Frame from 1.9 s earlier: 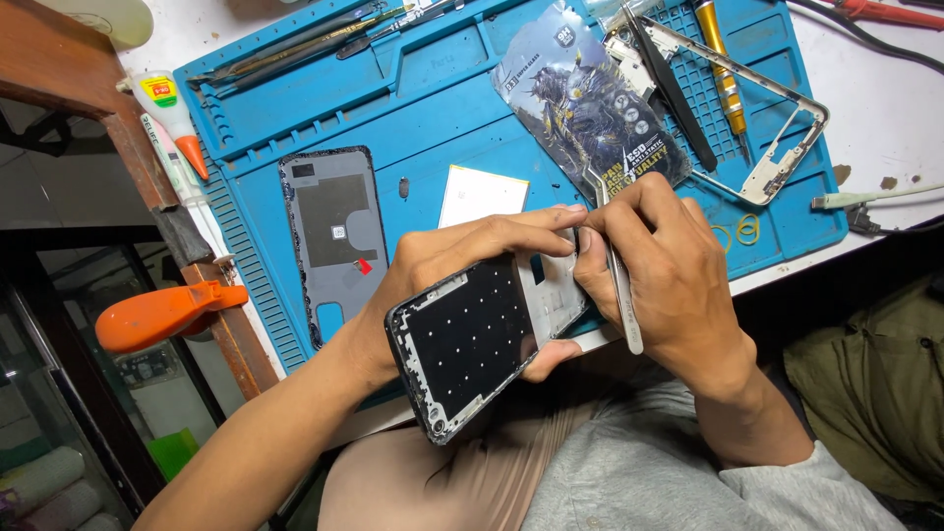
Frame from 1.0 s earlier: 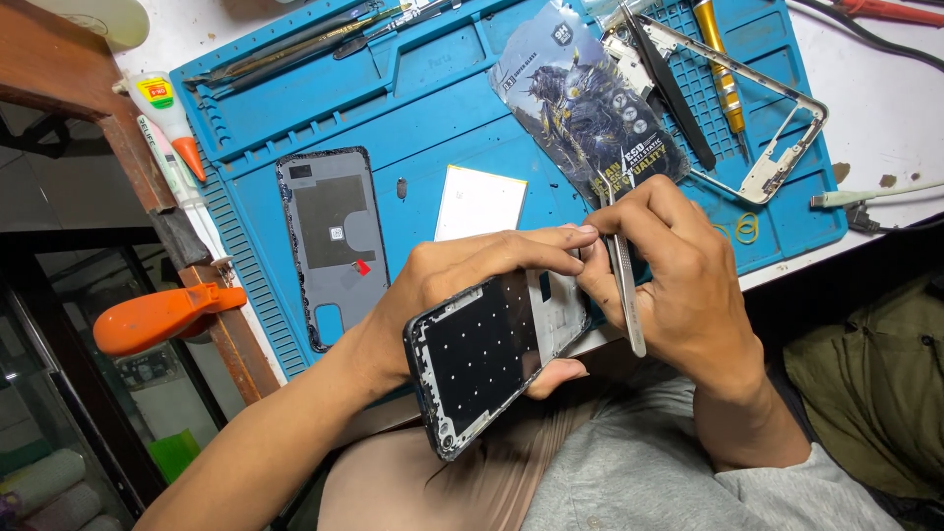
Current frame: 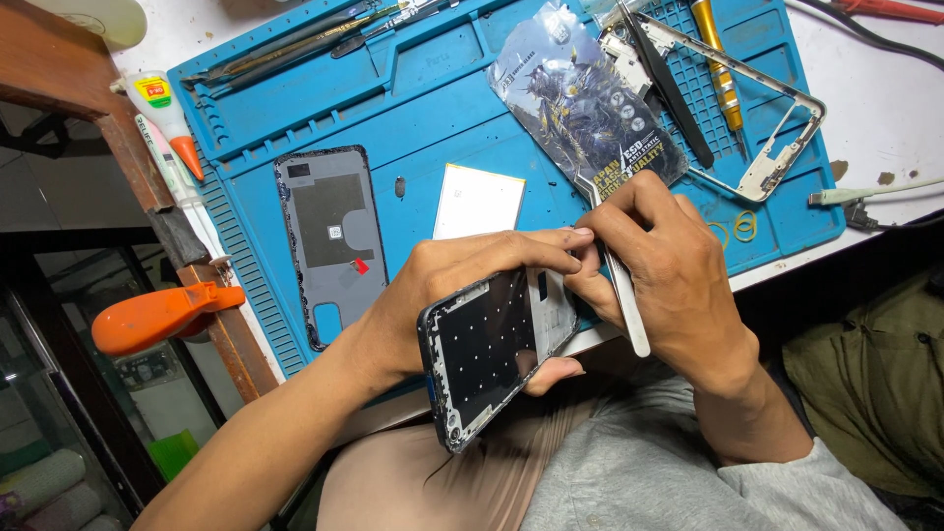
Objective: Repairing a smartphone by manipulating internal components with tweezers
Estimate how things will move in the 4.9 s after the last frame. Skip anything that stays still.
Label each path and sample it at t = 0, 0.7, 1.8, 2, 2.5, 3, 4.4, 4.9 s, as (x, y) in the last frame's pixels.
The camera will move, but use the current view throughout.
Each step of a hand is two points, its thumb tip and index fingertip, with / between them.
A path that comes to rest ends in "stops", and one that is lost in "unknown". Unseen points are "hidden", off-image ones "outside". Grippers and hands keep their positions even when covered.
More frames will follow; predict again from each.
black and silver phone chassis: (497, 342) (490, 341) (484, 337) (484, 340) (483, 338) (490, 323) (521, 232) (528, 255)
silver curved tweezers: (619, 277) (632, 273) (658, 288) (643, 296) (638, 297) (633, 319) (689, 366) (677, 392)
left hand: (576, 376)/(576, 265) (578, 375)/(571, 264) (582, 362)/(566, 253) (588, 367)/(570, 254) (583, 368)/(565, 256) (583, 372)/(546, 217) (582, 364)/(507, 125) (593, 380)/(535, 214)
right hand: (565, 259)/(590, 243) (591, 240)/(596, 232) (622, 261)/(616, 249) (593, 277)/(600, 257) (609, 261)/(605, 252) (601, 271)/(602, 279) (671, 362)/(694, 319) (630, 356)/(648, 339)

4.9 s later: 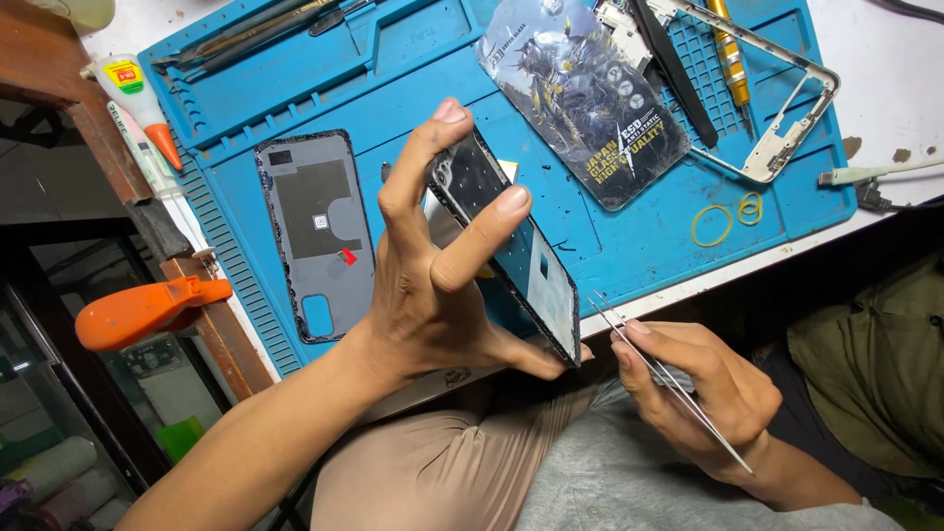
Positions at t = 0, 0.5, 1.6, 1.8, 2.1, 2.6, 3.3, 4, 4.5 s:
black and silver phone chassis: (509, 246) (510, 251) (508, 239) (503, 230) (500, 226) stops
silver curved tweezers: (671, 383) (645, 388) (633, 381) (637, 373) (633, 359) (642, 361) (631, 353) stops
left hand: (581, 375)/(513, 203) (589, 369)/(525, 216) (594, 358)/(499, 181) (581, 360)/(482, 154) (580, 351)/(484, 141) (576, 365)/(486, 135) (577, 350)/(488, 136) (574, 362)/(486, 135) (572, 363)/(488, 135)
right hand: (623, 347)/(642, 329) (605, 351)/(614, 338) (593, 344)/(603, 327) (597, 335)/(602, 318) (593, 317)/(594, 304) (598, 323)/(602, 306) (586, 307)/(583, 289) (608, 338)/(582, 285) (598, 333)/(585, 297)

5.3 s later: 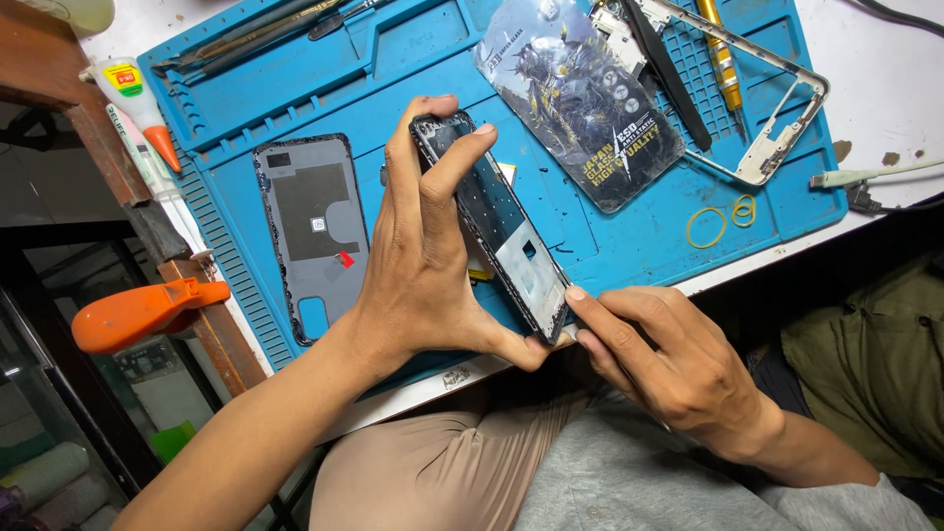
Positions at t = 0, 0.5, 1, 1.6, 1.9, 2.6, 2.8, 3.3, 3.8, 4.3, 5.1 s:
silver curved tweezers: (615, 355) (625, 352) (624, 351) (622, 349) (622, 346) (621, 350) (616, 346) (616, 350) (615, 346) (603, 333) (600, 339)
left hand: (567, 363)/(483, 131) (557, 380)/(481, 134) (563, 369)/(483, 135) stops
right hand: (585, 339)/(579, 294) (593, 346)/(601, 308) (591, 339)/(598, 309) (595, 338)/(598, 306) (596, 335)/(598, 305) (597, 338)/(597, 309) (593, 335)/(593, 303) (593, 342)/(589, 305) (591, 340)/(589, 301) (574, 322)/(575, 282) (582, 334)/(574, 290)

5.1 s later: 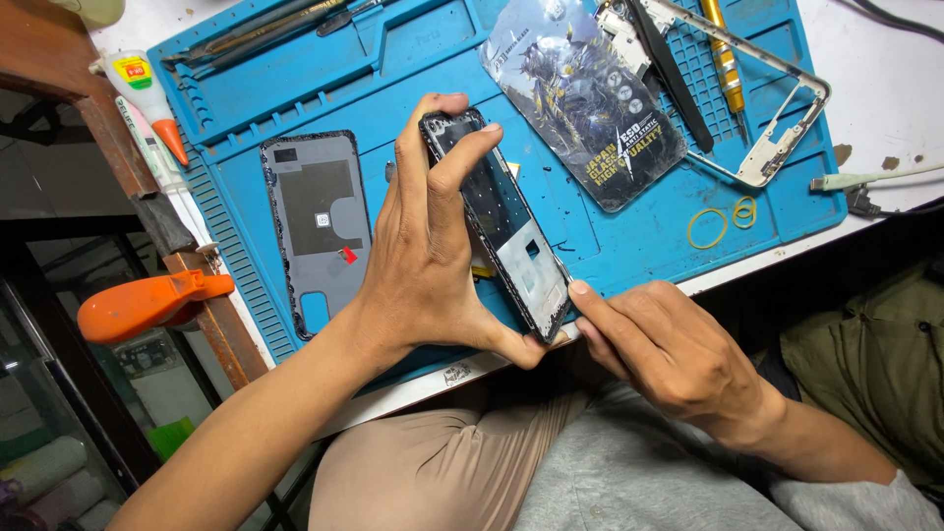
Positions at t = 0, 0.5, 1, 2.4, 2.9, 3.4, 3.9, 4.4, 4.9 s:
black and silver phone chassis: (499, 226) (498, 229) (497, 228) (493, 228) (494, 231) (496, 231) (510, 242) stops
silver curved tweezers: (602, 335) (601, 334) (595, 319) (596, 313) (589, 286) (582, 283) (583, 296) (580, 275) (590, 312)
left hand: (565, 361)/(487, 133) (565, 366)/(485, 130) (565, 359)/(483, 131) (566, 366)/(482, 136) (569, 366)/(484, 141) (565, 358)/(482, 141) (566, 377)/(508, 149) stops
right hand: (585, 330)/(578, 286) (584, 328)/(577, 287) (578, 313)/(569, 270) (573, 301)/(565, 263) (551, 264)/(542, 228) (544, 262)/(537, 224) (550, 271)/(544, 231) (545, 249)/(544, 208) (556, 285)/(552, 241)

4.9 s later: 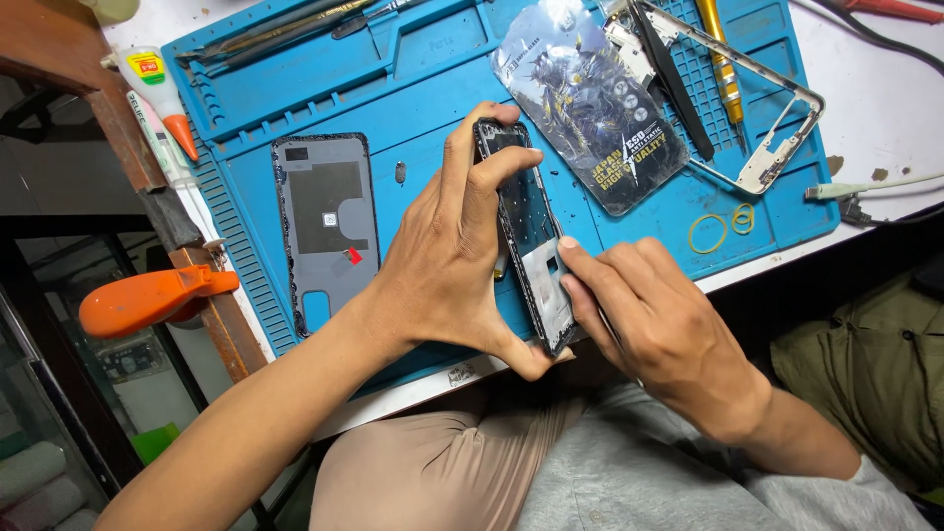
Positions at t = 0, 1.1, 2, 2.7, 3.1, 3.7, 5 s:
silver curved tweezers: (599, 310) (593, 275) (591, 274) (592, 276) (579, 247) (578, 242) (582, 229)
printed screen protector packet: (590, 103) (595, 98) (596, 98) (596, 98) (595, 96) (594, 90) (597, 83)
right hand: (566, 283)/(563, 240) (564, 248)/(560, 211) (562, 251)/(558, 209) (560, 250)/(559, 211) (550, 220)/(547, 187) (549, 216)/(545, 179) (547, 201)/(543, 169)

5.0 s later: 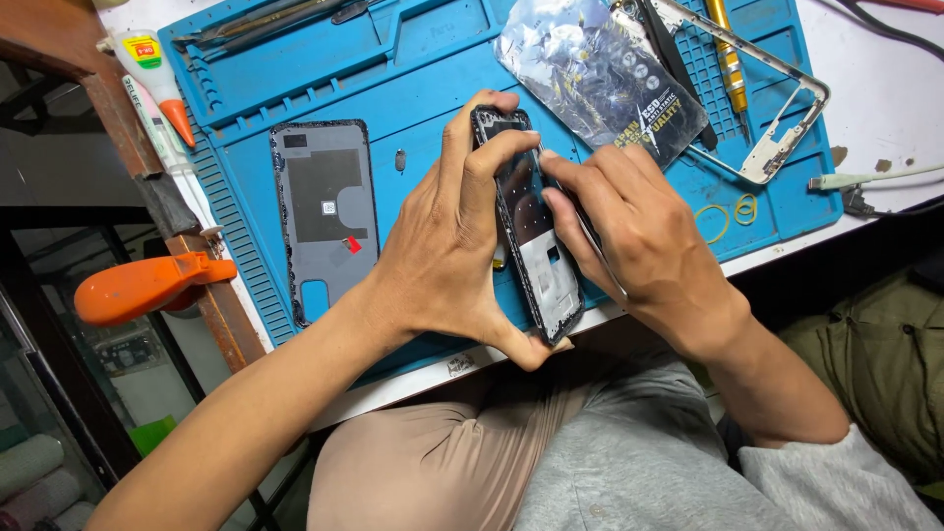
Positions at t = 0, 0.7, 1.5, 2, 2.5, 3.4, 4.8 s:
black and silver phone chassis: (527, 226) (526, 227) (528, 226) (527, 226) (526, 228) (519, 230) (564, 303)
silver curved tweezers: (583, 220) (605, 293) (595, 273) (608, 324) (579, 222) (585, 206) (692, 203)
left hand: (570, 360)/(528, 138) (571, 359)/(528, 142) (569, 367)/(529, 137) (568, 367)/(527, 141) (569, 365)/(523, 140) (549, 359)/(522, 138) (543, 457)/(595, 233)
right hand: (548, 192)/(544, 160) (571, 267)/(565, 229) (559, 248)/(556, 207) (579, 299)/(570, 258) (545, 198)/(538, 161) (546, 178)/(538, 139) (604, 185)/(603, 173)

